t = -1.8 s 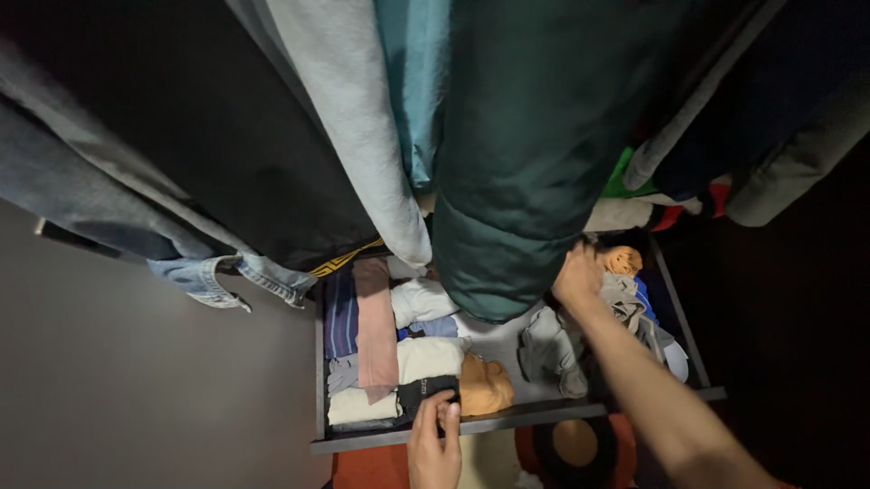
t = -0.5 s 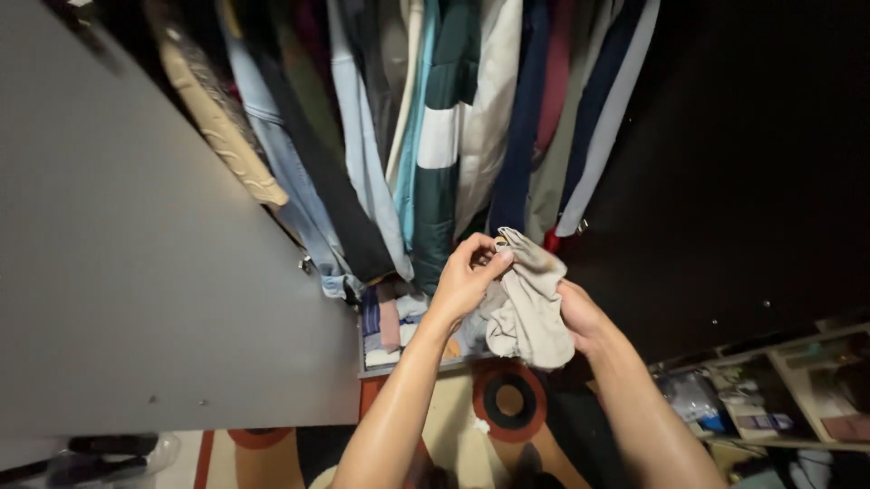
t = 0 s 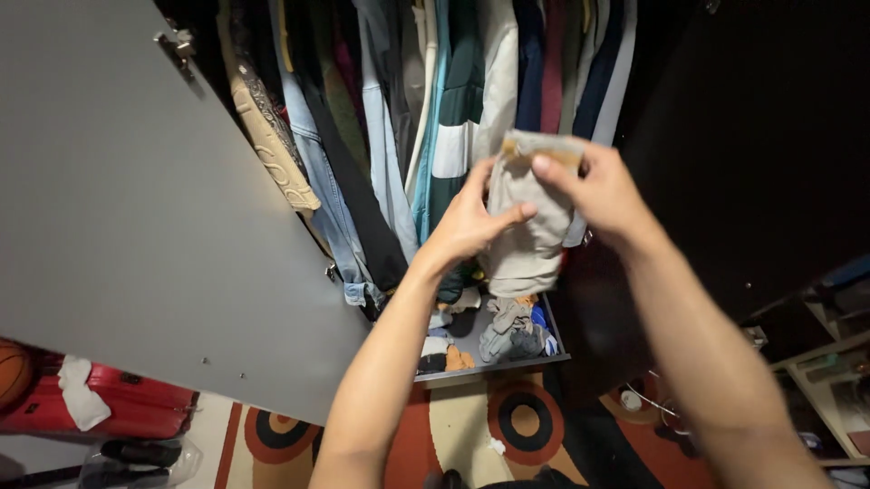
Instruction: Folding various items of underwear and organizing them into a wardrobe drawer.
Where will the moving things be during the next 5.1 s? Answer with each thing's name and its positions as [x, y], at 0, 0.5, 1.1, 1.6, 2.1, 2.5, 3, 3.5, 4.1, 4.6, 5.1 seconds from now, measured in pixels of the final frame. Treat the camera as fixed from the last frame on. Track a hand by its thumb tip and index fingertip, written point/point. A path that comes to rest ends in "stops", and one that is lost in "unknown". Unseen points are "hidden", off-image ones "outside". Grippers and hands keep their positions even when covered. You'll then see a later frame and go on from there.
cream underwear with tan label: [527, 217] [518, 191] [514, 204] [509, 211] [507, 231] [501, 236] [501, 226] [492, 226] [457, 233] [436, 348] [431, 373]
left hand: [528, 203]/[503, 168] [505, 220]/[513, 222] [500, 224]/[511, 220] [497, 231]/[501, 213] [497, 234]/[497, 214] [489, 235]/[490, 206] [479, 224]/[493, 217] [470, 222]/[481, 204] [457, 221]/[468, 220] [434, 357]/[427, 351] [431, 392]/[429, 394]
right hand: [536, 166]/[529, 155] [522, 129]/[518, 128] [519, 140]/[511, 142] [512, 157]/[514, 144] [509, 187]/[509, 171] [508, 188]/[500, 194] [502, 202]/[503, 180] [493, 213]/[484, 195] [483, 255]/[470, 229] [453, 364]/[451, 347] [448, 384]/[448, 373]

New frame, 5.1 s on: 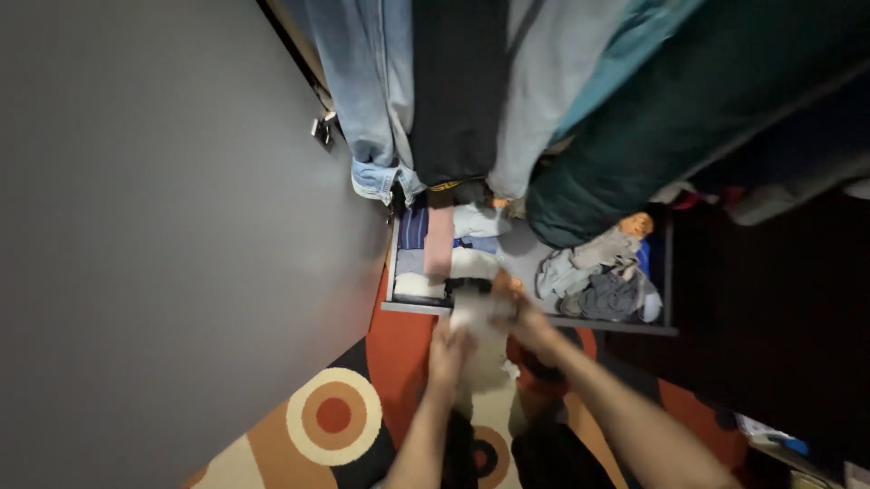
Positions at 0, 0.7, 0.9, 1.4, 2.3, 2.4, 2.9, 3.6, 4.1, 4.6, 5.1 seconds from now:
cream underwear with tan label: [478, 315] [483, 250] [478, 258] [476, 257] [490, 257] stops
beige boxer briefs: [606, 250] [606, 250] [606, 250] [606, 250] [631, 247] [649, 259] outside hidden hidden hidden hidden
left hand: [465, 329]/[459, 324] [467, 262]/[469, 240] [469, 265]/[469, 251] [467, 268]/[467, 249] [484, 327]/[473, 294] [499, 356]/[484, 322] [731, 449]/[683, 388] unknown
right hand: [495, 323]/[497, 301] [482, 260]/[489, 238] [481, 267]/[480, 250] [480, 261]/[483, 242] [660, 259]/[662, 245] [688, 263]/[689, 250] [815, 441]/[795, 418] unknown

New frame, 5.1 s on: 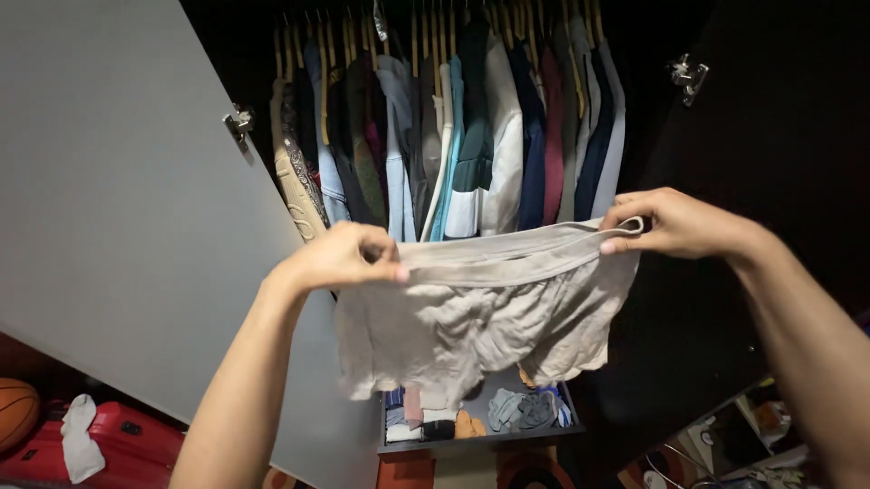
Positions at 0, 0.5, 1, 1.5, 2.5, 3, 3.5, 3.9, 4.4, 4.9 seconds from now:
beige boxer briefs: [487, 306] [498, 236] [500, 247] [482, 263] [508, 211] [503, 225] [517, 280] [515, 275] [505, 257] [500, 250]
left hand: [401, 273]/[372, 270] [373, 200]/[360, 204] [429, 187]/[414, 187] [498, 191]/[483, 178] [455, 156]/[452, 136] [458, 167]/[450, 151] [472, 231]/[460, 217] [489, 314]/[488, 304] [437, 277]/[441, 267] [386, 293]/[397, 257]
right hand: [607, 255]/[598, 237] [620, 184]/[620, 169] [551, 176]/[568, 172] [517, 201]/[505, 195] [498, 171]/[520, 151] [503, 176]/[526, 150] [496, 222]/[504, 210] [500, 213]/[505, 206] [527, 193]/[527, 190] [557, 171]/[544, 173]

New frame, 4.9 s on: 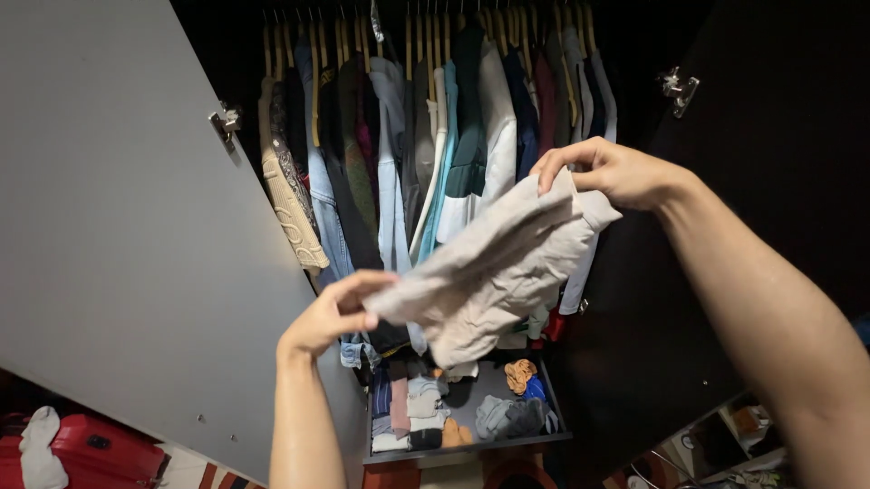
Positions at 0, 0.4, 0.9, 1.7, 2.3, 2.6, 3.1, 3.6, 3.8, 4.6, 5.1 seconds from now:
beige boxer briefs: [496, 269] [526, 265] [484, 305] [500, 287] [505, 304] [491, 300] [494, 282] [492, 274] [506, 279] [510, 292] [508, 269]
left hand: [381, 310]/[393, 274] [522, 268]/[470, 204] [453, 253]/[445, 245] [479, 262]/[465, 255] [474, 248]/[466, 244] [488, 253]/[466, 242] [489, 234]/[475, 231] [487, 219]/[477, 210] [511, 287]/[504, 275] [498, 332]/[497, 317] [488, 240]/[486, 225]
right hand: [552, 192]/[540, 193] [510, 218]/[492, 202] [516, 248]/[520, 237] [500, 248]/[517, 236] [515, 242]/[520, 238] [495, 248]/[517, 240] [502, 240]/[497, 222] [494, 244]/[497, 213] [499, 236]/[501, 219] [521, 228]/[520, 211] [505, 253]/[494, 227]

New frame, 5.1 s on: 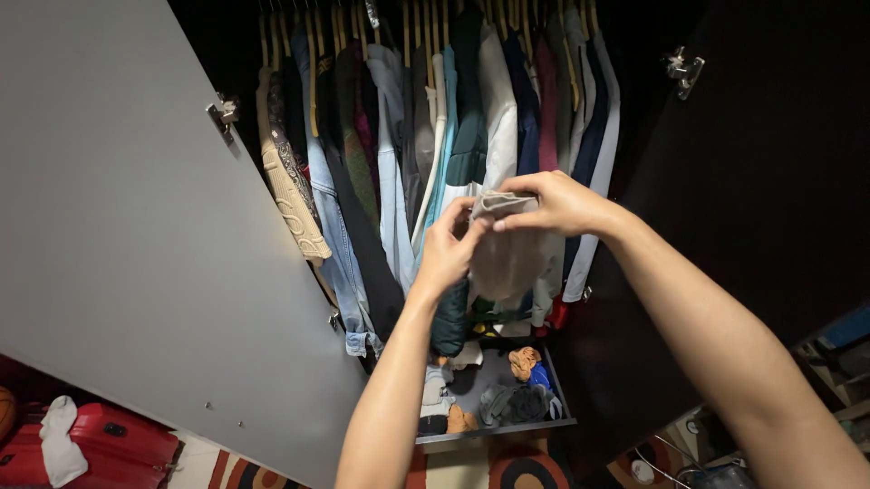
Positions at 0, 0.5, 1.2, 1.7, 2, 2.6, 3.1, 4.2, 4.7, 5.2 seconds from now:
beige boxer briefs: [508, 249] [501, 269] [486, 247] [493, 257] [503, 241] [502, 235] [496, 239] [490, 240] [477, 213] [435, 329]
left hand: [488, 220]/[486, 204] [468, 206]/[484, 203] [481, 227]/[475, 201] [482, 231]/[476, 205] [476, 219]/[485, 212] [486, 261]/[492, 213] [488, 248]/[485, 227] [486, 263]/[480, 216] [487, 238]/[455, 205] [454, 365]/[441, 352]
right hand: [505, 233]/[495, 206] [511, 215]/[503, 194] [525, 219]/[511, 186] [515, 231]/[503, 197] [529, 226]/[503, 194] [515, 253]/[504, 197] [512, 246]/[503, 211] [502, 260]/[496, 230] [496, 221]/[496, 210] [452, 343]/[459, 320]

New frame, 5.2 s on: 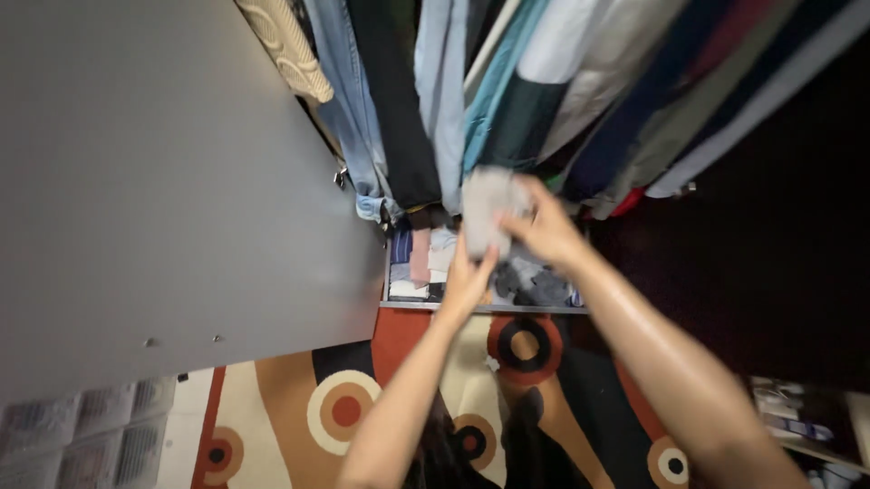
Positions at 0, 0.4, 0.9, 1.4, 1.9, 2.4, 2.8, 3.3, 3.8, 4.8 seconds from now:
beige boxer briefs: [491, 211] [474, 296] [473, 258] [465, 257] [461, 256] [470, 258] stops
light blue-grey underwear: [510, 278] [510, 278] [510, 278] [510, 278] [510, 278] [502, 277] [521, 246] [600, 212] [588, 235] [644, 219]
left hand: [495, 247]/[475, 221] [456, 326]/[442, 318] [451, 294]/[446, 281] [450, 296]/[447, 282] [453, 292]/[446, 279] [452, 294]/[442, 278] [513, 273]/[494, 249] [588, 247]/[566, 216] [514, 163]/[506, 146] [644, 72]/[621, 58]
right hand: [498, 217]/[513, 182] [479, 299]/[487, 297] [479, 260]/[489, 256] [463, 263]/[474, 255] [461, 263]/[469, 254] [510, 276]/[508, 265] [532, 246]/[541, 232] [583, 221]/[587, 205] [664, 186]/[648, 170] [630, 229]/[647, 147]

